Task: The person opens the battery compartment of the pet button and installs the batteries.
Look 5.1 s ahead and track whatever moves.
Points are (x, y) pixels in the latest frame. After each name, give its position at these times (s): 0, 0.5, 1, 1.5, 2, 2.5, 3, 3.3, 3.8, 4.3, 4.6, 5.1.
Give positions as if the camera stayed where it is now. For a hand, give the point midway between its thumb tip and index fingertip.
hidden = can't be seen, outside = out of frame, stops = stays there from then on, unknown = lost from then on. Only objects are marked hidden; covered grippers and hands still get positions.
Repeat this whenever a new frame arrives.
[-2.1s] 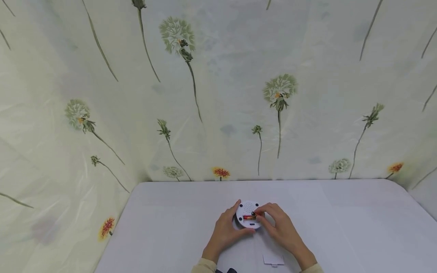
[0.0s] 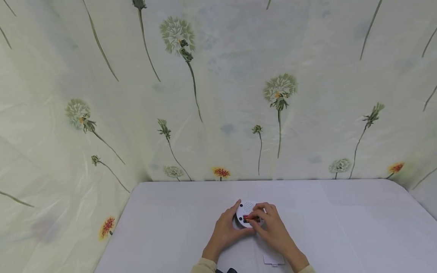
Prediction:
right hand: (256, 218) (257, 207) (255, 203) (254, 204) (255, 204) (256, 204) (256, 204) (255, 204) (261, 203) (272, 215) (275, 227) (274, 255)

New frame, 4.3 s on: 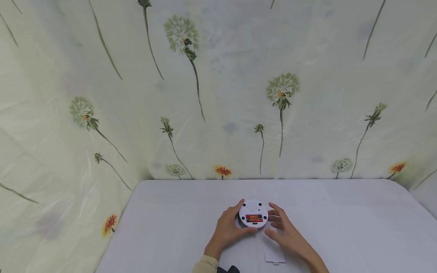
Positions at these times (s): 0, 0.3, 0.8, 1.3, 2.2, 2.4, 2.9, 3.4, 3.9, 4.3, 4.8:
white battery cover: (275, 256) (275, 256) (275, 257) (276, 259) (277, 244) (275, 238) (266, 228) (260, 225) (257, 223) (254, 223) (254, 221)
right hand: (273, 214) (276, 226) (275, 253) (276, 255) (278, 242) (278, 238) (271, 228) (267, 226) (263, 223) stops

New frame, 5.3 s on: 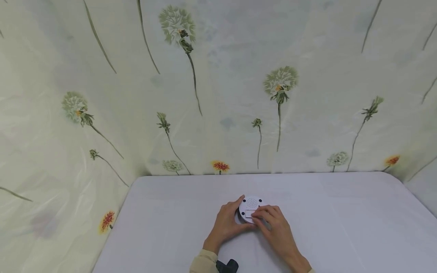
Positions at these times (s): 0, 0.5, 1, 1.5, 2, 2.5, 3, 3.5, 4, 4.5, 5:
right hand: (260, 215) (260, 215) (259, 214) (264, 204) (264, 204) (263, 204) (262, 203) (263, 203) (269, 204) (265, 209) (266, 208)

